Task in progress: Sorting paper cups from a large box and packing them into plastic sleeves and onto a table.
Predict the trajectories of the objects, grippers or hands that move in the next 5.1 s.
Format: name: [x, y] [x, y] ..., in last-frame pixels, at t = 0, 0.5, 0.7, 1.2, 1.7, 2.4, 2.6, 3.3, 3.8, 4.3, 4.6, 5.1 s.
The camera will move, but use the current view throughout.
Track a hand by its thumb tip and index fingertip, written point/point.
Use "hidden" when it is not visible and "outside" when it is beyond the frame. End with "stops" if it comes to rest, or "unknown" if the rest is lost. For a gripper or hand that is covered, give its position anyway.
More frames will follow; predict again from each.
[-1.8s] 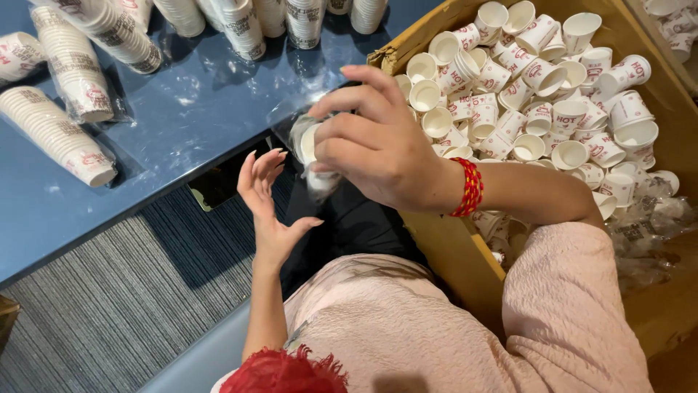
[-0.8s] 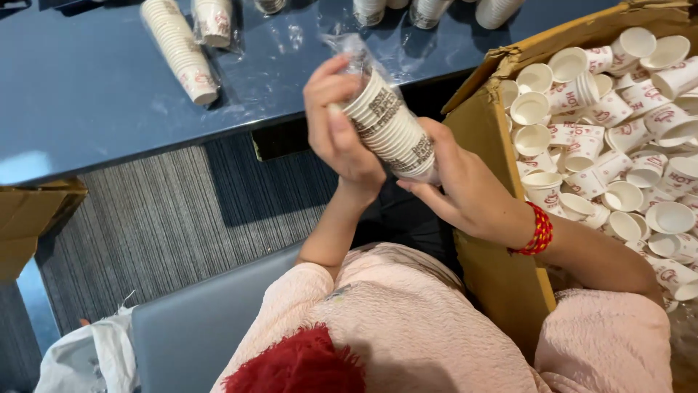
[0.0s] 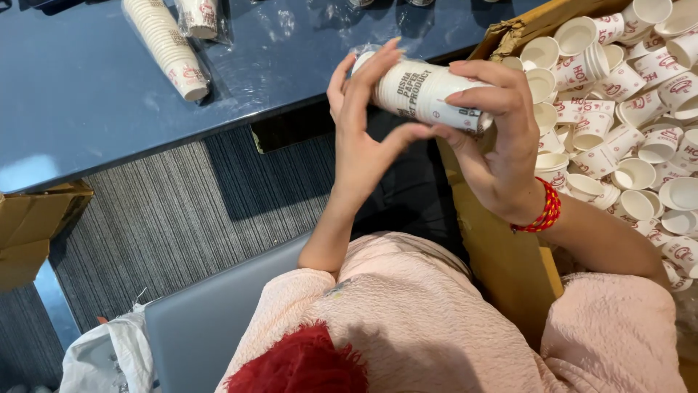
stack of paper cups in a clear plastic sleeve: [420, 92] [315, 4] outside outside stops
unwrapped stack of nested white paper cups: hidden hidden hidden hidden hidden [563, 141] [552, 139] [556, 110] [571, 75] [549, 68] [571, 84] [594, 88]
left hand: [416, 115]/[387, 58] [326, 1]/outside outside [424, 112]/[390, 77] [522, 209]/[519, 194] [517, 199]/[512, 190] [518, 198]/[515, 190] [512, 193]/[508, 185] stops
right hand: [430, 128]/[456, 97] [428, 136]/[446, 75] [423, 141]/[436, 82] unknown

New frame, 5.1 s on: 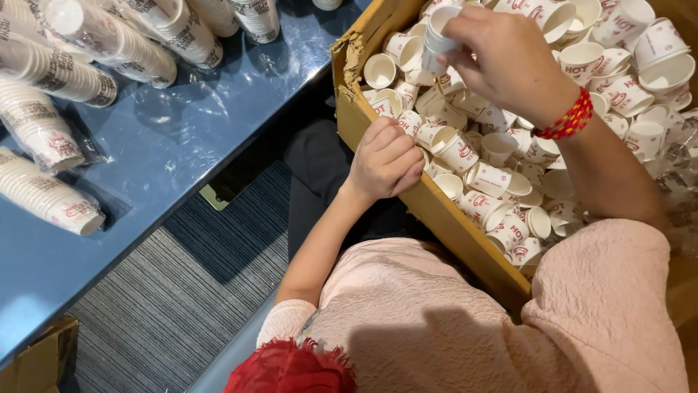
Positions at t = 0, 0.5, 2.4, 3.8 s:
unwrapped stack of nested white paper cups: [441, 39] [397, 47] hidden hidden
right hand: [445, 54]/[450, 46] [407, 68]/[400, 56] unknown

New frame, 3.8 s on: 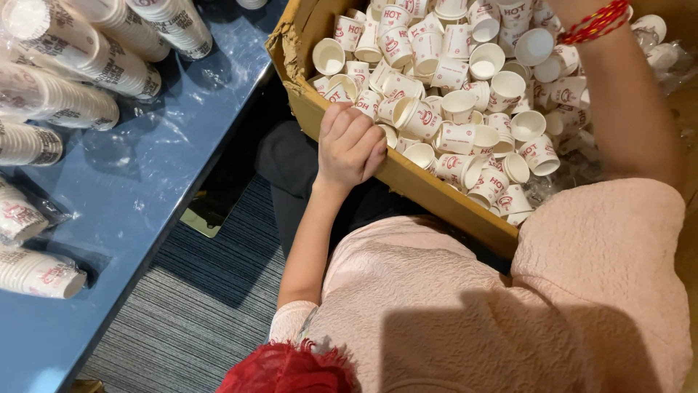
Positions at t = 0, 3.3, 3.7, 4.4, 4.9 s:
unwrapped stack of nested white paper cups: hidden hidden hidden [463, 109] [445, 111]
left hand: [387, 140]/[381, 133] [394, 155]/[385, 149] [405, 145]/[396, 125] [455, 156]/[481, 48] [429, 153]/[457, 60]

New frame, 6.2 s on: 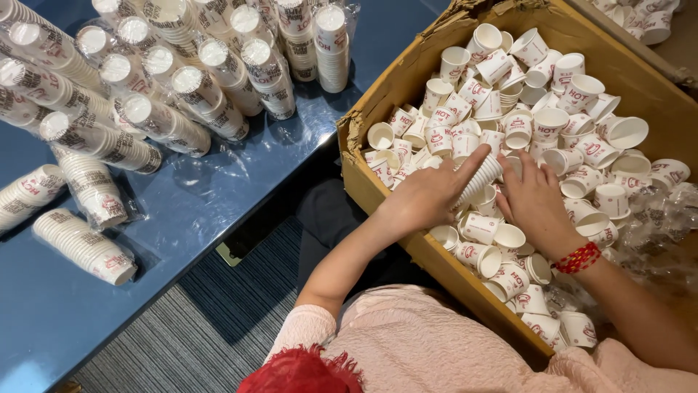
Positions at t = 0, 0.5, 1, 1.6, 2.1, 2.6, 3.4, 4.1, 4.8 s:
right hand: [496, 195]/[503, 156] [496, 195]/[503, 157] [495, 196]/[502, 157] [496, 195]/[506, 170] [496, 196]/[507, 175] [495, 196]/[506, 170] [493, 195]/[502, 167] stops

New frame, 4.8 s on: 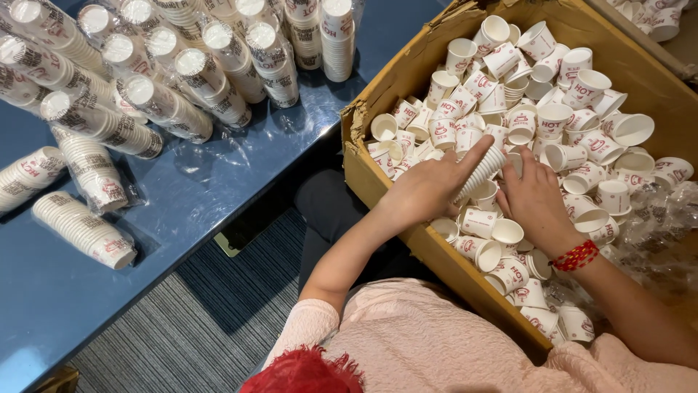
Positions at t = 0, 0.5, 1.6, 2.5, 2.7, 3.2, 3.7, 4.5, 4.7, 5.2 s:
unwrapped stack of nested white paper cups: [480, 174] [481, 173] [487, 173] [436, 127] [435, 131] [442, 140] [444, 146] stops
left hand: [450, 211]/[488, 133] [452, 211]/[489, 132] [464, 199]/[502, 143] [452, 156]/[427, 82] [446, 161]/[426, 90] [444, 172]/[438, 102] [445, 179]/[438, 118] [437, 184]/[440, 124] stops
right hand: [498, 192]/[508, 161] [498, 193]/[508, 165] [516, 182]/[505, 168] [464, 106]/[461, 103] [469, 111]/[462, 110] [482, 129]/[474, 129] [476, 132]/[474, 133] [469, 139]/[466, 146] [467, 140]/[464, 148] [464, 142]/[461, 151]

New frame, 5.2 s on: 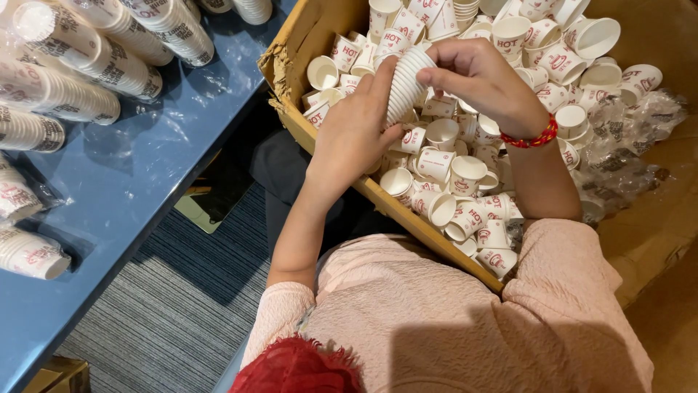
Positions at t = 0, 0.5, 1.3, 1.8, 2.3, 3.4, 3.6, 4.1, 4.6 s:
left hand: [401, 131]/[390, 55] [400, 131]/[391, 57] [398, 130]/[389, 57] [399, 132]/[386, 55] [394, 125]/[382, 49] [393, 126]/[376, 57] stops
right hand: [423, 74]/[421, 86] [418, 78]/[411, 85] [410, 82]/[410, 87] [409, 85]/[411, 80] [408, 82]/[412, 46] [402, 93]/[403, 68] [401, 96]/[403, 68] [398, 98]/[399, 71] [394, 101]/[394, 75]

